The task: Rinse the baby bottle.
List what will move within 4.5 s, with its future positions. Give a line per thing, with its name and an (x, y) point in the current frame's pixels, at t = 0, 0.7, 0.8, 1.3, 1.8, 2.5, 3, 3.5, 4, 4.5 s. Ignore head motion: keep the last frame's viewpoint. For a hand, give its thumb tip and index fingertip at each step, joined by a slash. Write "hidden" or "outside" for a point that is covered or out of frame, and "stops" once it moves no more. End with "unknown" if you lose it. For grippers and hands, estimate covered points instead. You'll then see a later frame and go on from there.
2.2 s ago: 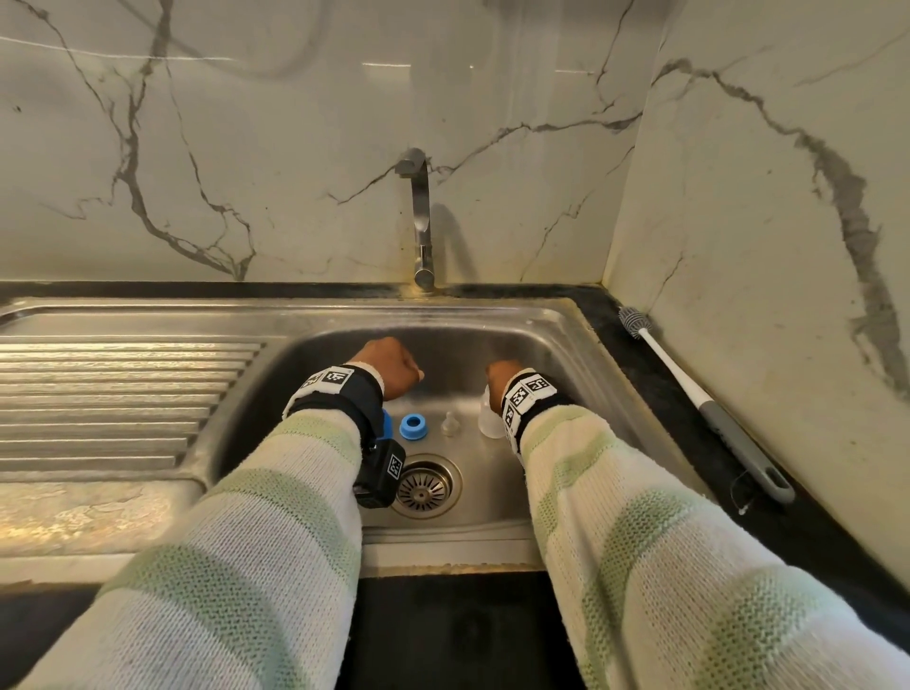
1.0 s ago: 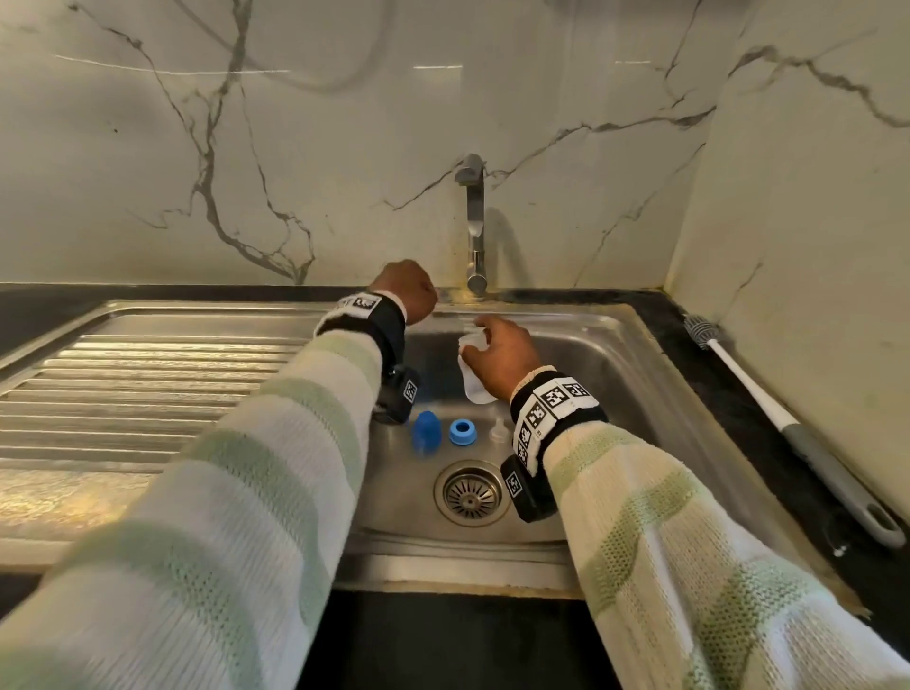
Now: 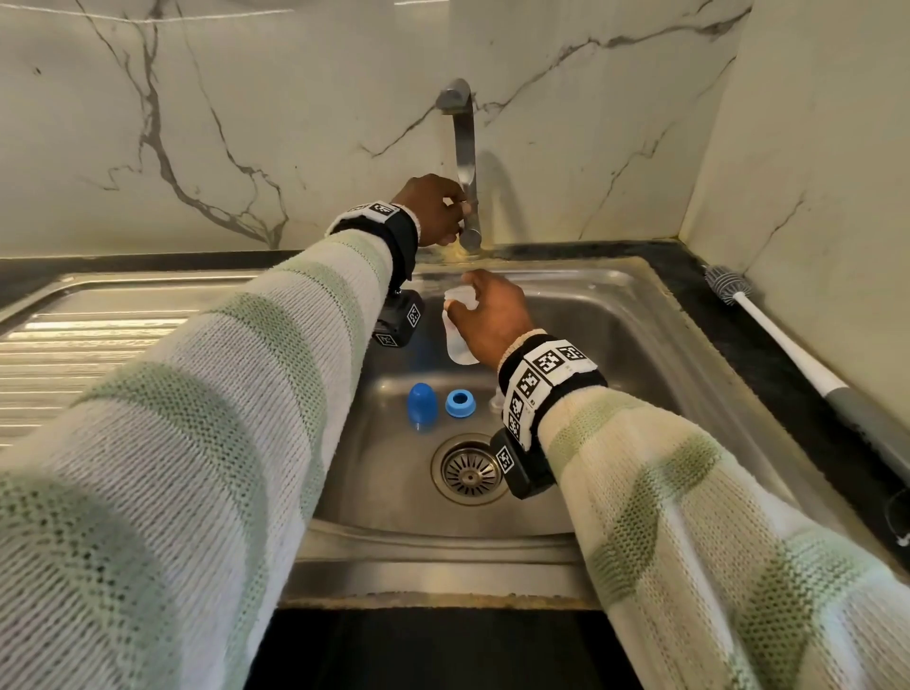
clear baby bottle with cartoon print: (461, 326) (462, 325) (462, 325) (462, 323) (462, 324) (451, 306) (453, 298) (454, 301) (455, 285) (449, 296)
left hand: (462, 206)/(465, 215) (460, 207)/(467, 205) (456, 208)/(466, 207) (457, 214)/(466, 215) (460, 205)/(460, 210) (454, 317)/(440, 275) (452, 312)/(441, 283) (440, 317)/(452, 304) (439, 295)/(442, 279) (445, 301)/(436, 281)
right hand: (451, 299)/(464, 279) (453, 298)/(466, 278) (453, 297)/(465, 279) (453, 296)/(466, 277) (454, 296)/(468, 279) (462, 274)/(466, 257) (451, 287)/(462, 269) (443, 300)/(457, 272) (442, 301)/(468, 272) (438, 325)/(458, 279)

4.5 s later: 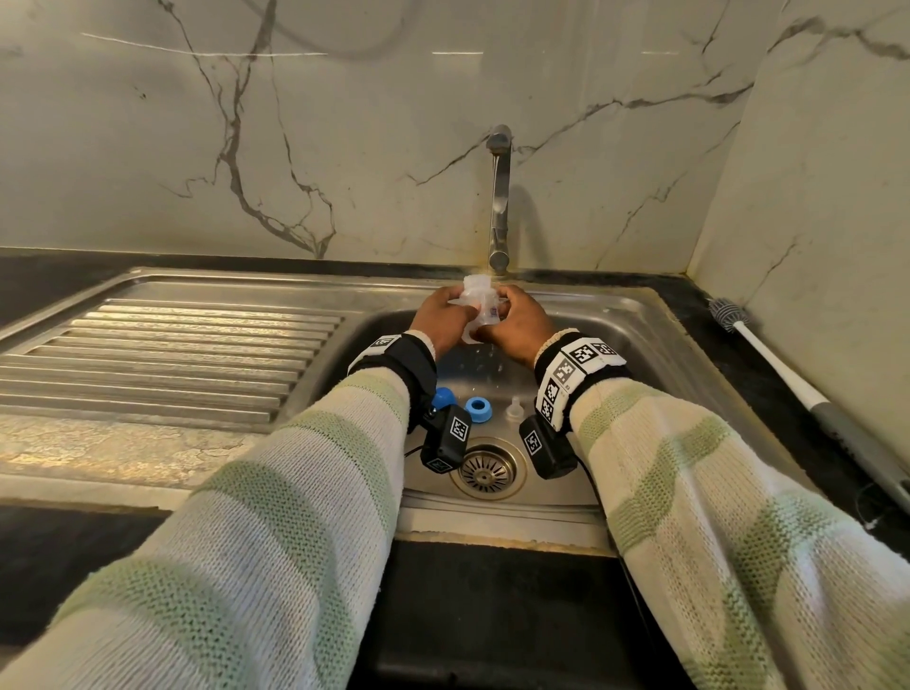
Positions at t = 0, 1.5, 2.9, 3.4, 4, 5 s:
right hand: (469, 331)/(488, 294) (477, 321)/(492, 298) (474, 336)/(492, 295) (474, 345)/(492, 300) (473, 339)/(493, 298) (482, 311)/(501, 297)

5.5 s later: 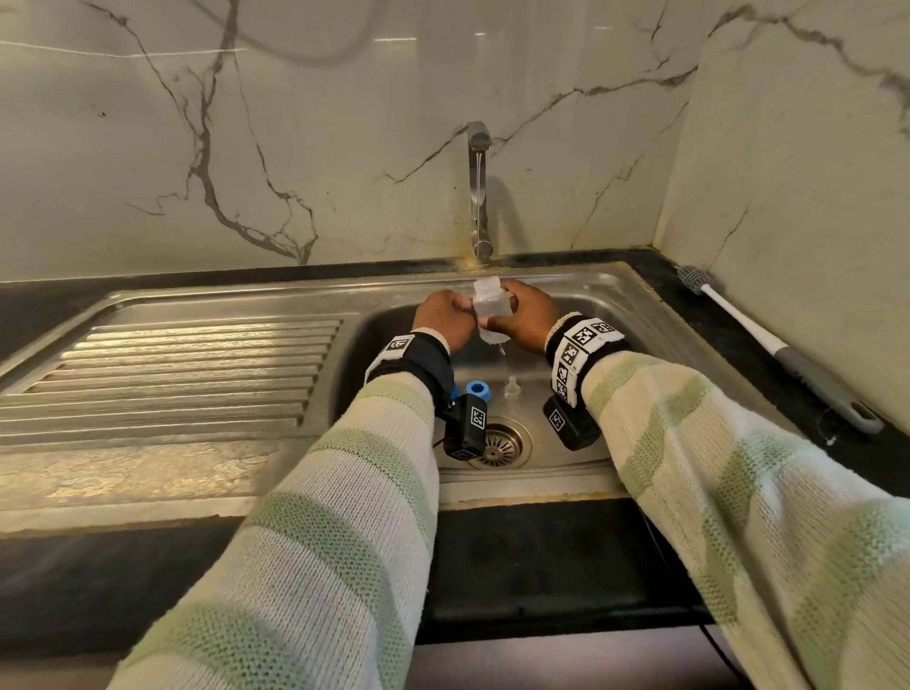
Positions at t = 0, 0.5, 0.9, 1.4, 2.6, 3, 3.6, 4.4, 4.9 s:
clear baby bottle with cartoon print: (492, 309) (489, 308) (492, 306) (488, 309) (518, 353) (531, 395) (514, 370) (515, 313) (509, 312)
left hand: (468, 314)/(476, 316) (462, 308)/(471, 302) (456, 313)/(465, 310) (452, 324)/(462, 318) (465, 325)/(469, 331) (478, 341)/(469, 347) (476, 354)/(470, 351) (471, 344)/(464, 344) (459, 332)/(466, 336)
right hand: (482, 321)/(490, 292) (479, 327)/(480, 312) (483, 324)/(487, 298) (481, 324)/(485, 298) (521, 367)/(522, 343) (529, 395)/(532, 374) (512, 370)/(521, 349) (510, 319)/(522, 300) (507, 317)/(517, 294)

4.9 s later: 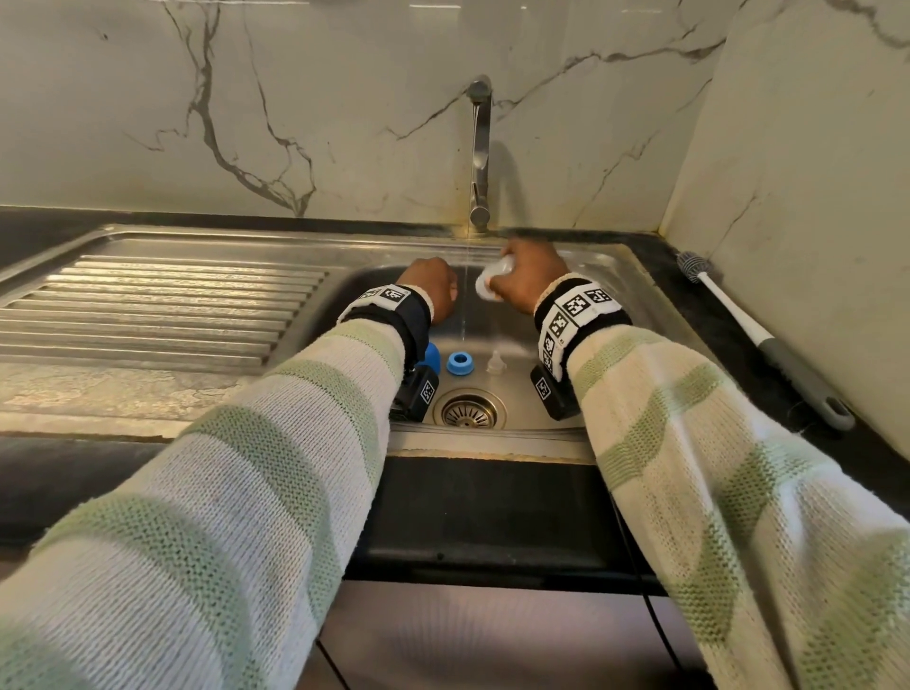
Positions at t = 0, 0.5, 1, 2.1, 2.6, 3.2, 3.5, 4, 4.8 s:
clear baby bottle with cartoon print: (495, 279) (503, 313) (504, 275) (501, 326) (496, 321) (491, 322) (472, 296) (320, 188) (218, 221)
left hand: (441, 294)/(448, 299) (443, 310)/(444, 307) (449, 306)/(441, 312) (457, 333)/(452, 318) (455, 332)/(450, 319) (475, 349)/(467, 324) (481, 328)/(468, 307) (344, 196)/(311, 185) (230, 230)/(206, 206)
right hand: (492, 282)/(505, 261) (497, 315)/(508, 300) (498, 287)/(510, 272) (488, 320)/(501, 308) (486, 313)/(498, 299) (476, 313)/(487, 308) (455, 294)/(459, 282) (407, 287)/(413, 293) (345, 318)/(356, 325)

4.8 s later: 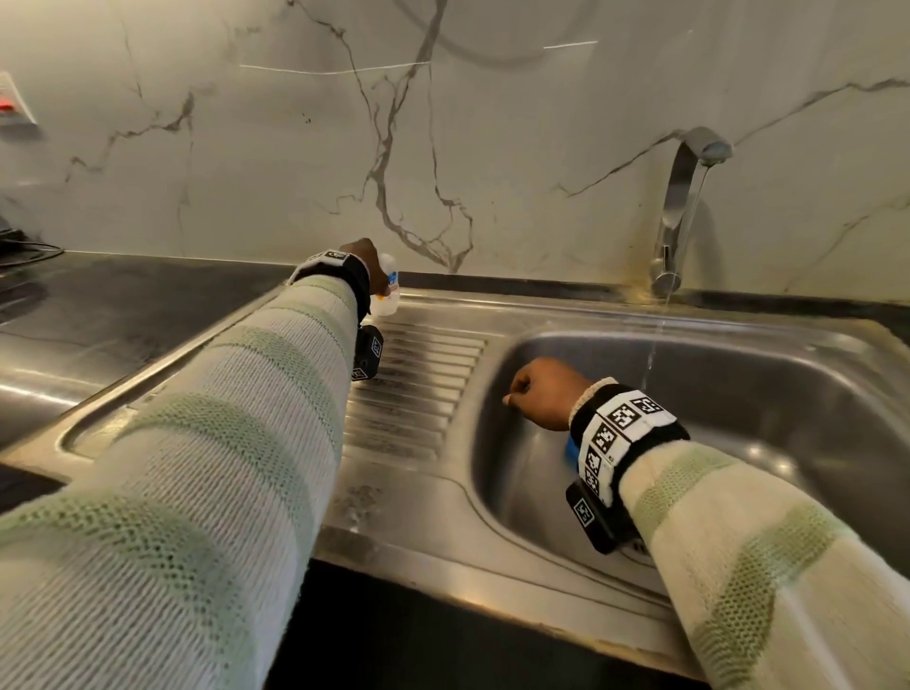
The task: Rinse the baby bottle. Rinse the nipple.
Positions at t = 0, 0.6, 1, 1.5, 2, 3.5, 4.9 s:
clear silicone nipple: (677, 459) (677, 459) (677, 459) (677, 459) (677, 459) (649, 353) (649, 359)
left hand: (393, 293)/(373, 268) (386, 296)/(357, 256) (426, 266)/(404, 216) (606, 392)/(585, 379) (619, 401)/(604, 398) (640, 353)/(648, 367) (646, 353)/(647, 359)
right hand: (506, 397)/(515, 403) (510, 405)/(519, 411) (526, 399)/(541, 415) (679, 433)/(693, 439) (677, 442)/(671, 433) (668, 358)/(660, 352) (652, 362)/(653, 356)

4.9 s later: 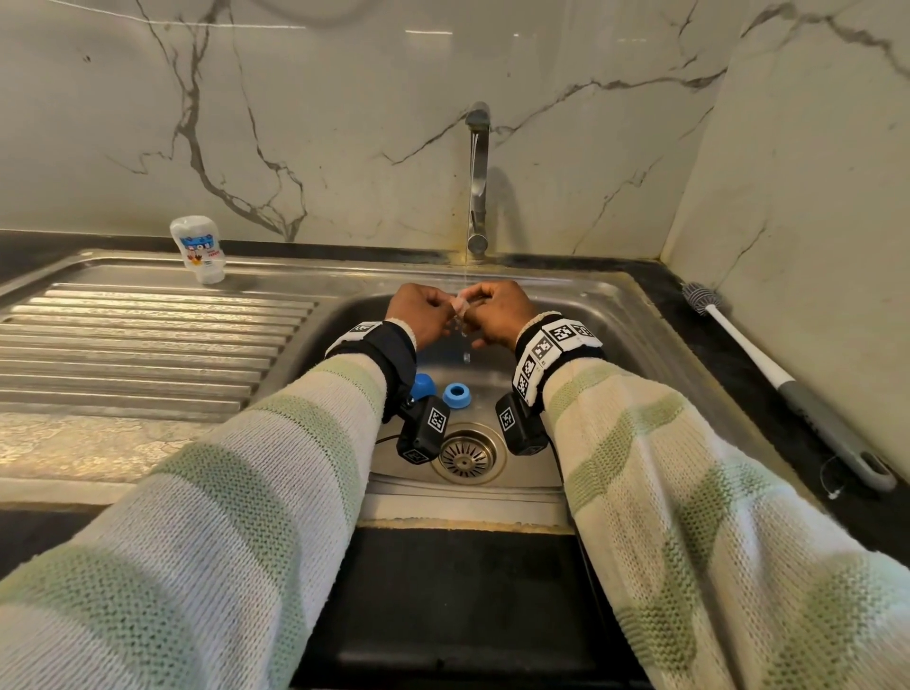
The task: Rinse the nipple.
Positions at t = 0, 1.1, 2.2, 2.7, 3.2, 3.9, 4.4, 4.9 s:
clear silicone nipple: (459, 307) (452, 299) (460, 292) (454, 293) (468, 299) (499, 358) (495, 324) (503, 361)
left hand: (456, 302)/(459, 308) (445, 302)/(448, 276) (445, 305)/(435, 275) (439, 289)/(434, 266) (442, 309)/(446, 296) (459, 349)/(457, 353) (454, 343)/(456, 350) (441, 348)/(443, 343)
right hand: (458, 308)/(459, 304) (455, 305)/(457, 297) (452, 298)/(466, 294) (448, 291)/(458, 290) (464, 308)/(468, 308) (494, 343)/(507, 350) (498, 332)/(504, 332) (504, 357)/(513, 353)

